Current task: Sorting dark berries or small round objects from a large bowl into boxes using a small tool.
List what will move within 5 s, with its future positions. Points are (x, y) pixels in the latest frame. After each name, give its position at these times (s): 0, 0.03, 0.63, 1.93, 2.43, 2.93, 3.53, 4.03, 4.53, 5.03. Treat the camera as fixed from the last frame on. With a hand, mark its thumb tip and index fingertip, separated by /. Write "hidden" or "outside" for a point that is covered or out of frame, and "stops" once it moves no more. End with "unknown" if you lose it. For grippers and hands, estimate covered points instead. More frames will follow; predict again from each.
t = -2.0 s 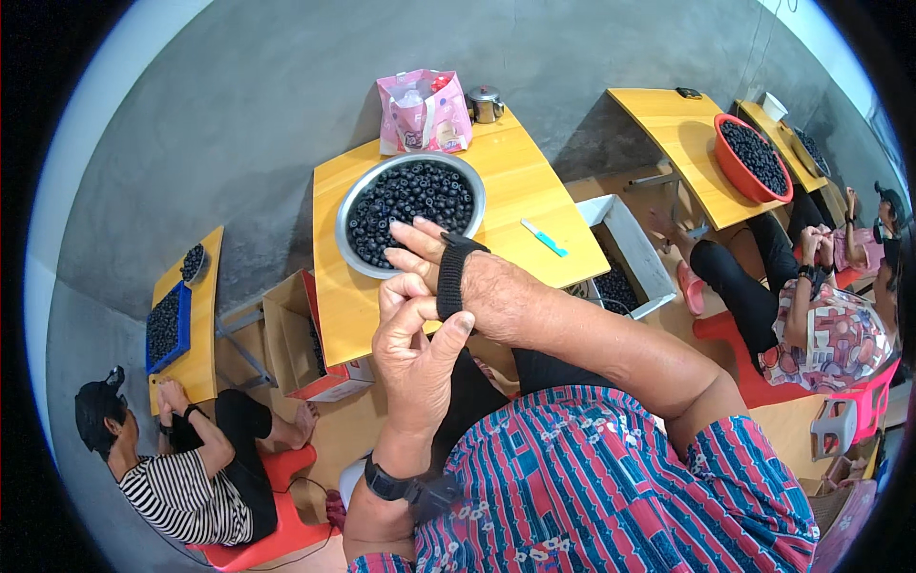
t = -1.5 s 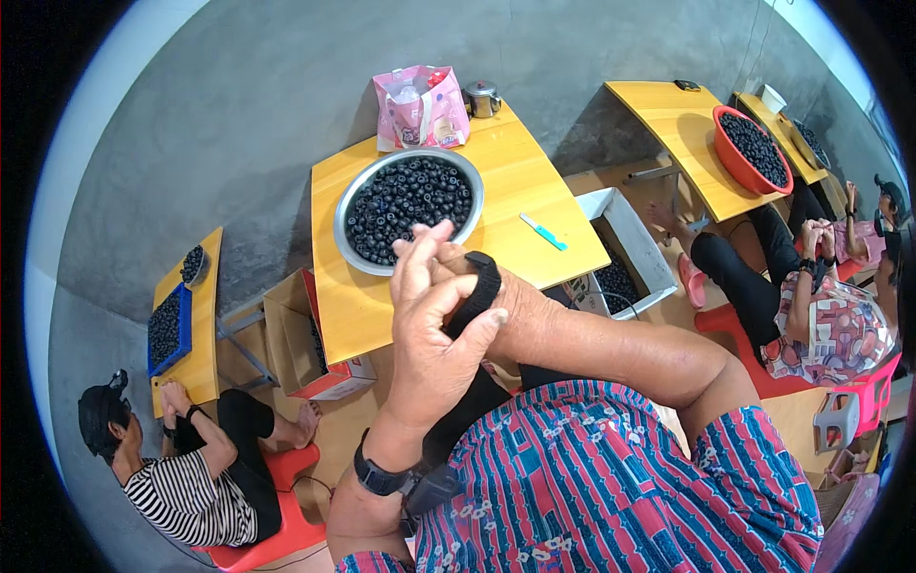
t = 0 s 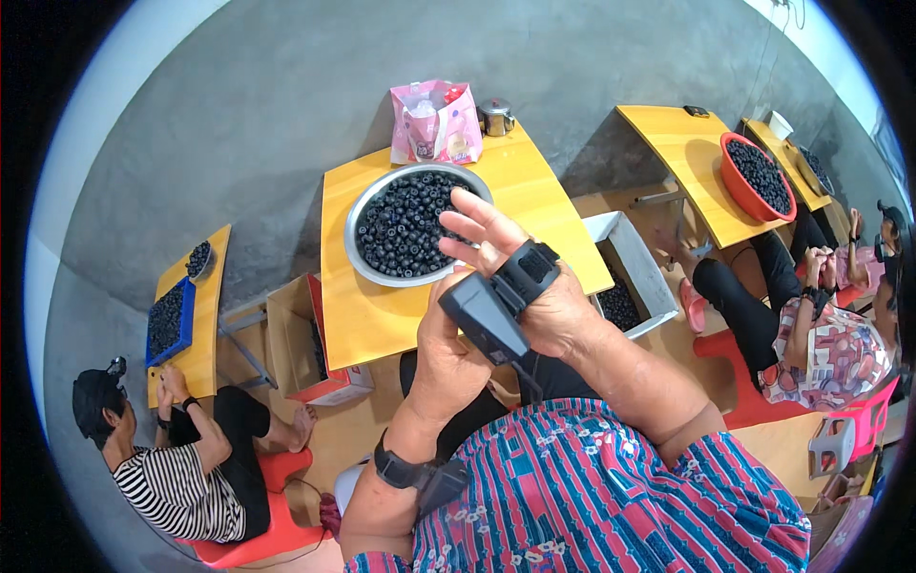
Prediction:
left hand: (513, 324)/(487, 281) (515, 328)/(490, 286) (531, 333)/(507, 309) (453, 318)/(444, 289) (520, 322)/(489, 301) (506, 330)/(505, 304) (528, 333)/(509, 304) (540, 334)/(517, 325) (537, 342)/(530, 325) (504, 382)/(504, 342)
right hand: (486, 245)/(464, 196) (480, 248)/(462, 199) (440, 232)/(461, 176) (449, 272)/(425, 247) (465, 266)/(446, 236) (457, 262)/(446, 251) (494, 190)/(450, 194) (540, 167)/(479, 158) (582, 157)/(508, 135) (546, 206)/(430, 210)

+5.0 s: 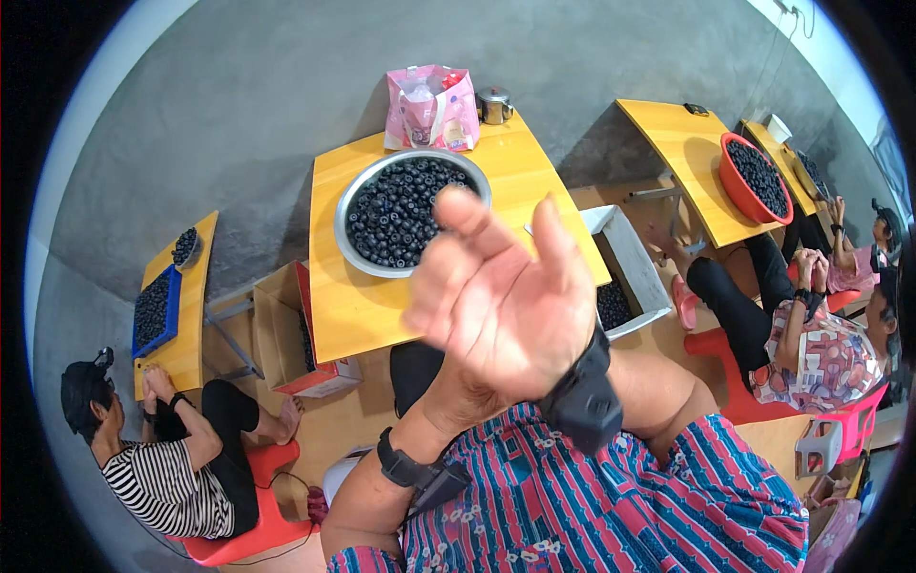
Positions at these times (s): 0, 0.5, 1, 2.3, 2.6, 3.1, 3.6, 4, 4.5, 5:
left hand: (506, 380)/(507, 338) (422, 315)/(414, 299) (532, 329)/(518, 306) (533, 320)/(532, 314) (535, 337)/(535, 329) (533, 349)/(531, 340) (518, 351)/(528, 341) (535, 378)/(557, 370) (545, 391)/(571, 385) (534, 443)/(552, 414)
right hand: (567, 195)/(439, 193) (444, 295)/(450, 286) (471, 253)/(473, 249) (456, 194)/(449, 182) (434, 222)/(423, 210) (436, 290)/(439, 281) (474, 334)/(469, 332) (442, 495)/(448, 485) (447, 563)/(437, 539) outside/(437, 557)

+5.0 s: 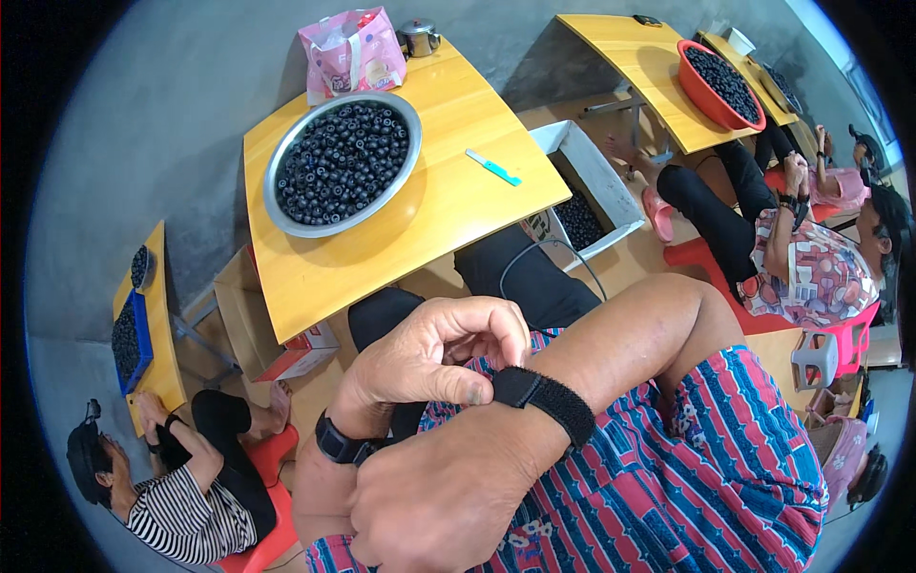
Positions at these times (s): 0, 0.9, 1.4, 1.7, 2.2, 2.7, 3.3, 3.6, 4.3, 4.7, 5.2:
left hand: (487, 408)/(511, 365) (484, 388)/(473, 339) (500, 365)/(523, 366) (494, 385)/(522, 366) (514, 377)/(501, 341) (466, 274)/(503, 245) (447, 240)/(452, 202) (493, 250)/(481, 219) (507, 273)/(498, 236) (494, 248)/(495, 225) (413, 202)/(446, 190)
right hand: (403, 570)/(415, 546) outside outside outside/(410, 564) (406, 561)/(399, 539) (190, 306)/(225, 325) (316, 114)/(327, 135) (343, 107)/(350, 124) (345, 103)/(344, 130) (350, 158)/(367, 155) (406, 156)/(422, 152)

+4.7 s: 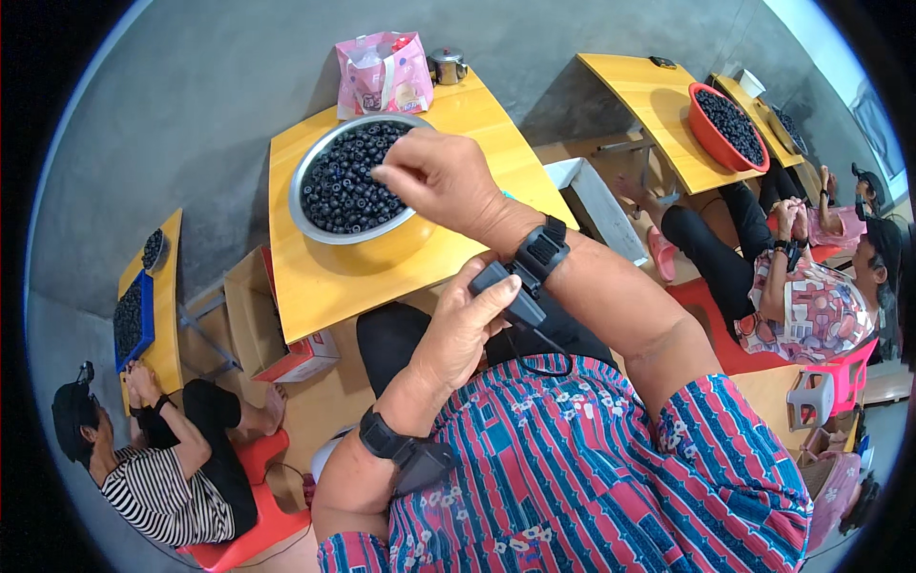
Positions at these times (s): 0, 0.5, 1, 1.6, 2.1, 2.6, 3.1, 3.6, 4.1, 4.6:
white cardboard box of berries: (591, 212) (591, 212) (591, 212) (591, 212) (591, 212) (591, 212) (591, 212) (586, 245) (580, 282) (567, 241)
left hand: (516, 276)/(514, 255) (437, 225)/(468, 217) (383, 210)/(366, 191) (415, 241)/(422, 226) (382, 356)/(386, 346) (390, 416)/(378, 402) (389, 423)/(381, 421) (391, 420)/(373, 426) (397, 414)/(371, 420) (408, 394)/(401, 391)
right hand: (382, 174)/(398, 173) (436, 179)/(450, 177) (371, 361)/(377, 361) (364, 384)/(376, 397) (505, 331)/(500, 338) (585, 318)/(585, 327) (587, 295)/(589, 292) (572, 333)/(577, 325) (586, 371)/(580, 367) (618, 272)/(617, 272)

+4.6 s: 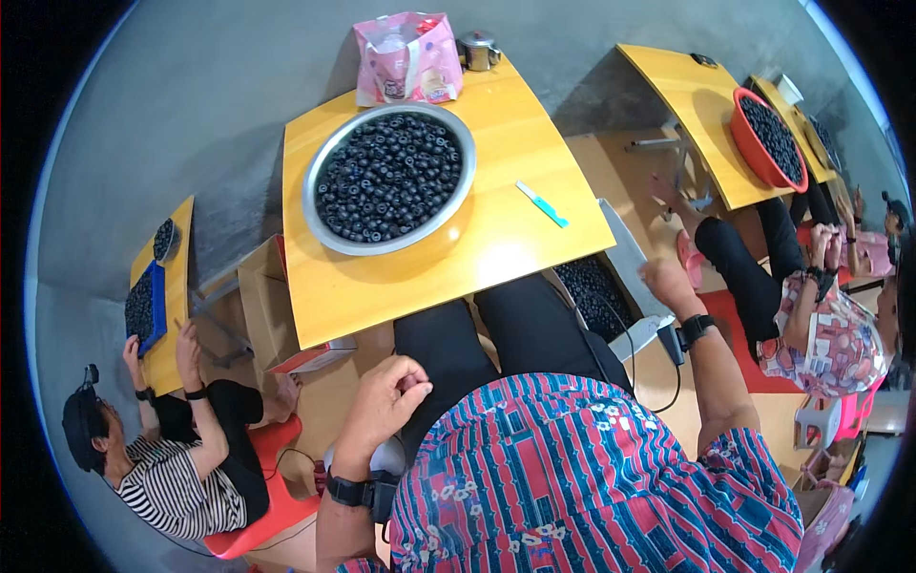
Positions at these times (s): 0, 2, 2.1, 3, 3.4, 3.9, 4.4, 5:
metal bowl of dark berries: (389, 178) (386, 177) (385, 179) (408, 231) stops
small teal-handled knife: (542, 205) (542, 205) (542, 205) (535, 195) (551, 190) (549, 222) (463, 264) (432, 273)
dark round berry: hidden hidden hidden hidden hidden (416, 301) (417, 286) (407, 264)
left hand: (425, 388)/(418, 385) (380, 246)/(352, 228) (379, 246)/(352, 227) (388, 326)/(349, 298) (380, 321)/(376, 302) (421, 318)/(415, 295) (409, 288)/(414, 274) (396, 264)/(405, 254)
right hand: (644, 274)/(643, 273) (472, 239)/(440, 210) (469, 240)/(438, 211) (533, 204)/(544, 193) (552, 199)/(561, 196) (548, 235)/(542, 221) (461, 276)/(457, 263) (435, 282)/(436, 275)

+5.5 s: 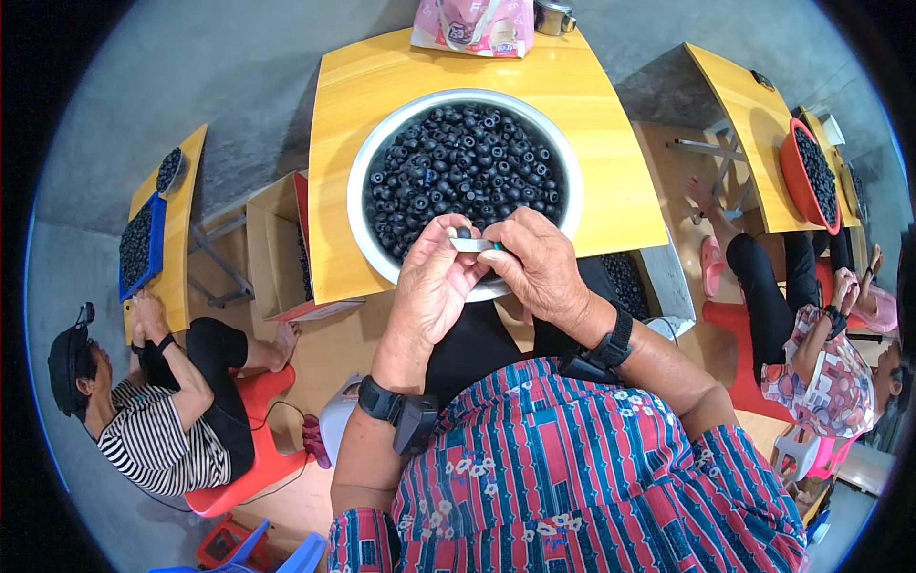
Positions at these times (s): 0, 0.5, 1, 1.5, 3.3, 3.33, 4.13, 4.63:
small teal-handled knife: (485, 245) (488, 242) (493, 216) (494, 248) (522, 241) (523, 243) (542, 215) (526, 219)
dark round berry: hidden hidden hidden hidden (416, 209) (416, 208) (465, 225) (474, 231)
left hand: (448, 232)/(460, 220) (449, 233)/(460, 223) (455, 235)/(465, 229) (452, 228)/(462, 222) (424, 215)/(409, 197) (426, 215)/(412, 198) (465, 232)/(467, 213) (484, 245)/(477, 226)
right hand: (485, 256)/(491, 242) (486, 259)/(492, 243) (499, 226)/(502, 223) (490, 261)/(495, 246) (492, 247)/(498, 241) (492, 249)/(499, 243) (504, 230)/(505, 214) (492, 233)/(485, 217)

